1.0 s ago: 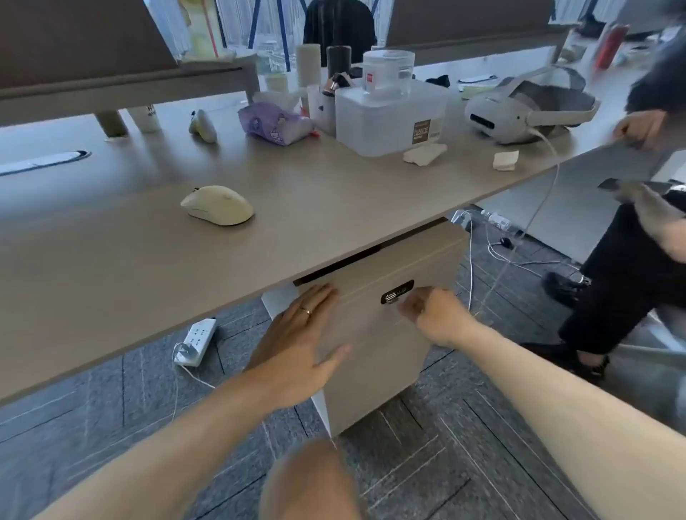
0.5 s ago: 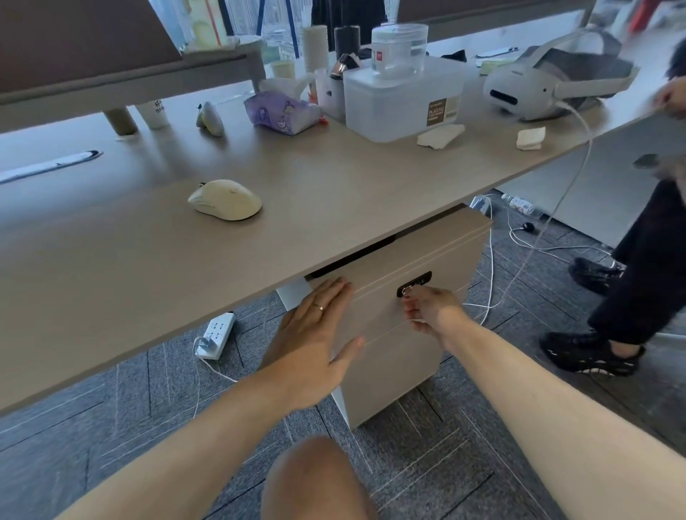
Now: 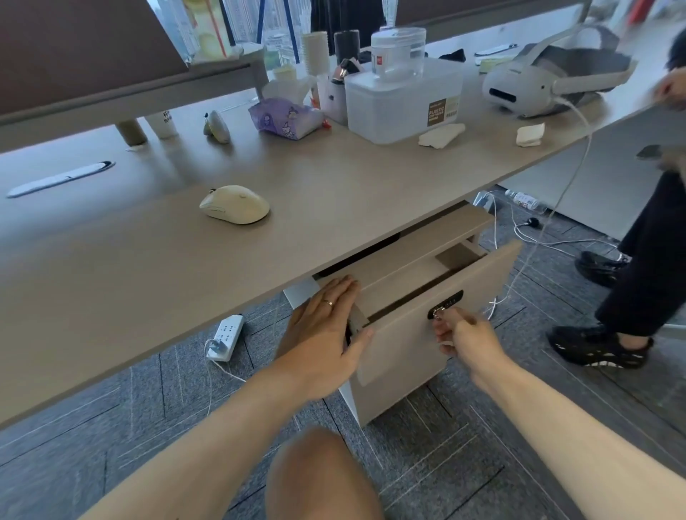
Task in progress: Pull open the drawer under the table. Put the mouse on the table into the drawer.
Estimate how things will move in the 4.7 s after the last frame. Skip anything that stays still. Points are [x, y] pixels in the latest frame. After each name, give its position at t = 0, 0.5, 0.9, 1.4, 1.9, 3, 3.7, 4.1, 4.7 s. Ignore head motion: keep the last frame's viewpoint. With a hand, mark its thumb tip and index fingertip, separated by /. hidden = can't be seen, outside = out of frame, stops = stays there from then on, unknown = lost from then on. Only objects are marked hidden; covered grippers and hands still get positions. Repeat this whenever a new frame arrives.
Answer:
beige drawer with black lock: [431, 302] [461, 344] [472, 349] [480, 352] [469, 363] stops
cream computer mouse: [235, 205] [235, 205] [235, 205] [235, 205] [235, 205] [245, 197] [494, 232] [515, 273] [453, 302]
left hand: [370, 322]/[357, 276] [406, 340]/[358, 279] [412, 348]/[356, 279] [433, 354]/[400, 275] [260, 294]/[225, 243] [255, 291]/[231, 238] [326, 330]/[318, 268] [406, 337]/[373, 274] [414, 360]/[370, 275]
right hand: [440, 315]/[435, 324] [519, 386]/[511, 402] [542, 410]/[530, 424] [551, 398]/[557, 447] [353, 262]/[373, 269] [247, 212]/[229, 187] [485, 255]/[474, 209] [508, 296]/[494, 251] [454, 323]/[440, 287]

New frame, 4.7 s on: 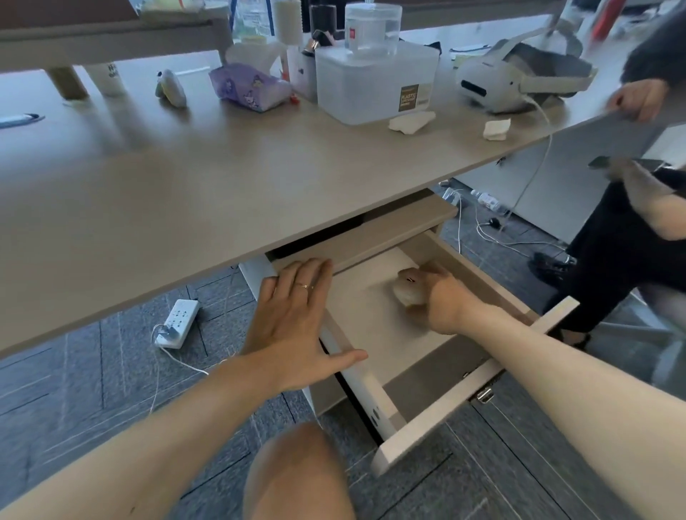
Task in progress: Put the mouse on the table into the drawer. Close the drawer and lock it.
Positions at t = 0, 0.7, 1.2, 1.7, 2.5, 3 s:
beige drawer with black lock: [434, 359] [434, 359] [441, 351] [412, 328] [370, 284] [367, 281]
cream computer mouse: [413, 292] [407, 308] [413, 319] [413, 319] hidden hidden
left hand: [368, 348]/[329, 258] [367, 347]/[328, 257] [365, 357]/[331, 256] [374, 370]/[334, 257] [290, 304]/[323, 265] [295, 300]/[324, 264]
right hand: [413, 312]/[402, 276] [392, 317]/[399, 274] [523, 337]/[585, 314] [464, 313]/[470, 305] [378, 268]/[392, 255] [376, 270]/[378, 257]

